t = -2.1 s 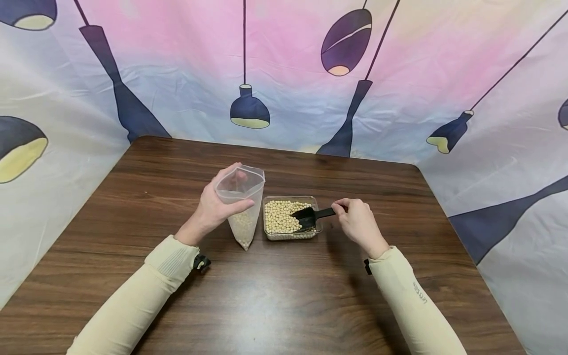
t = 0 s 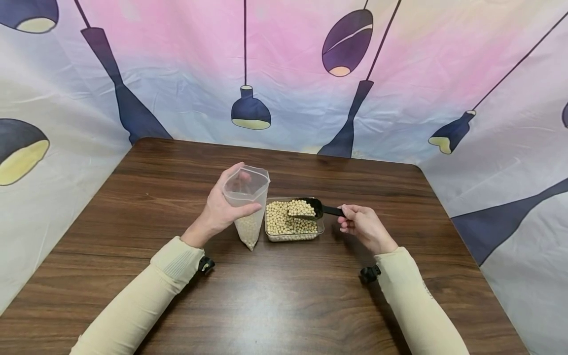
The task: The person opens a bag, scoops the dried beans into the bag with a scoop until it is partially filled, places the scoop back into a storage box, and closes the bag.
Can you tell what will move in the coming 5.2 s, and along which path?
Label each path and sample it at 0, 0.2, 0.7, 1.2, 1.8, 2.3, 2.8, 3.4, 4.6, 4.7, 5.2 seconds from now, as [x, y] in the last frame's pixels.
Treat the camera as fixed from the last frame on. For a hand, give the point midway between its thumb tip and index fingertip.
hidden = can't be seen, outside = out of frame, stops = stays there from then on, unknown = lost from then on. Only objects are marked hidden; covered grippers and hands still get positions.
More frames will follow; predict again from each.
black plastic scoop: [312, 209] [316, 202] [317, 172] [303, 150] [301, 148] [300, 146] [300, 145] [304, 142] [317, 139] [320, 155] [319, 202]
right hand: [334, 209] [337, 201] [345, 171] [336, 148] [338, 142] [337, 138] [336, 135] [341, 134] [347, 134] [343, 147] [323, 188]

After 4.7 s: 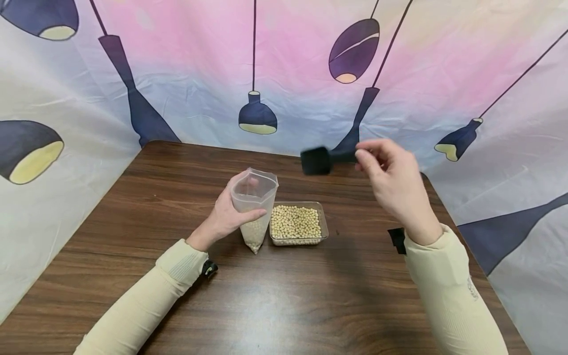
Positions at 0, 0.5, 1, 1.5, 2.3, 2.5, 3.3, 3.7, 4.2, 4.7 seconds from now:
black plastic scoop: [324, 160] [323, 206] [314, 212] [306, 218] [311, 212] [313, 210] [322, 177] [312, 167] [303, 158] [301, 156]
right hand: [347, 152] [327, 192] [329, 200] [322, 213] [333, 207] [336, 206] [349, 181] [342, 169] [338, 157] [337, 152]

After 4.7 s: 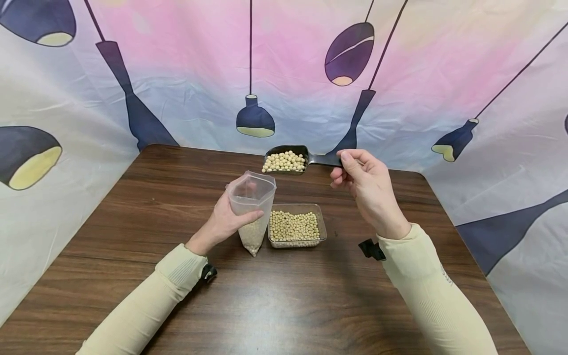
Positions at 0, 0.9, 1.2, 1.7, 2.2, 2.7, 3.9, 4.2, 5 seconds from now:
black plastic scoop: [297, 159] [300, 156] [300, 156] [301, 153] [303, 150] [306, 147] [326, 208] [321, 219] [306, 230]
right hand: [333, 154] [336, 150] [336, 149] [338, 147] [341, 144] [342, 140] [328, 190] [325, 201] [323, 227]

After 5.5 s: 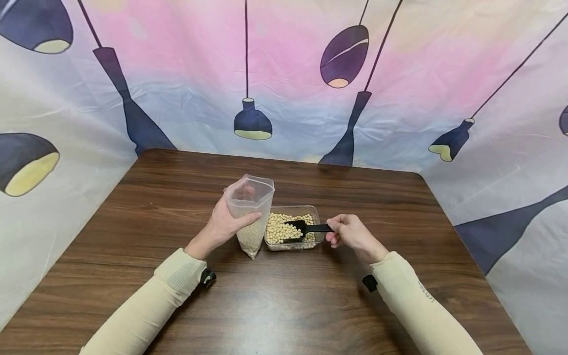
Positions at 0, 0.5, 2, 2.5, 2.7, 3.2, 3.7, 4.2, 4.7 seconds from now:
black plastic scoop: [302, 230] [311, 218] [301, 147] [303, 142] [303, 142] [304, 141] [303, 139] [304, 136] [302, 142]
right hand: [320, 225] [333, 218] [336, 141] [339, 135] [339, 134] [340, 132] [339, 131] [341, 128] [339, 132]

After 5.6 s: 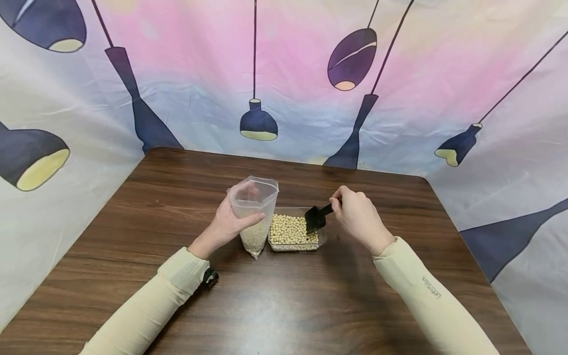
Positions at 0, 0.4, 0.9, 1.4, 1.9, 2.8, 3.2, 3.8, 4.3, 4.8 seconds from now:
black plastic scoop: [319, 216] [313, 218] [297, 224] [296, 223] [310, 208] [306, 161] [302, 159] [301, 157] [299, 153] [303, 147]
right hand: [326, 201] [326, 205] [315, 218] [320, 219] [332, 209] [341, 159] [337, 154] [337, 149] [338, 145] [343, 138]

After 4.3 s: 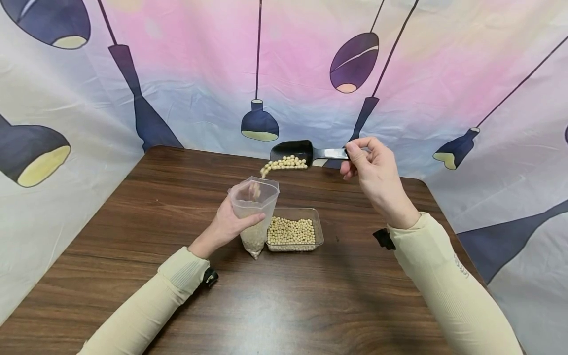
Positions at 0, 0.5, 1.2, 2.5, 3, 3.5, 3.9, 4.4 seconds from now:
black plastic scoop: [303, 154] [306, 148] [318, 189] [297, 232] [296, 232] [299, 231] [306, 219] [316, 178]
right hand: [341, 146] [347, 139] [329, 171] [317, 226] [316, 226] [321, 224] [329, 217] [345, 182]

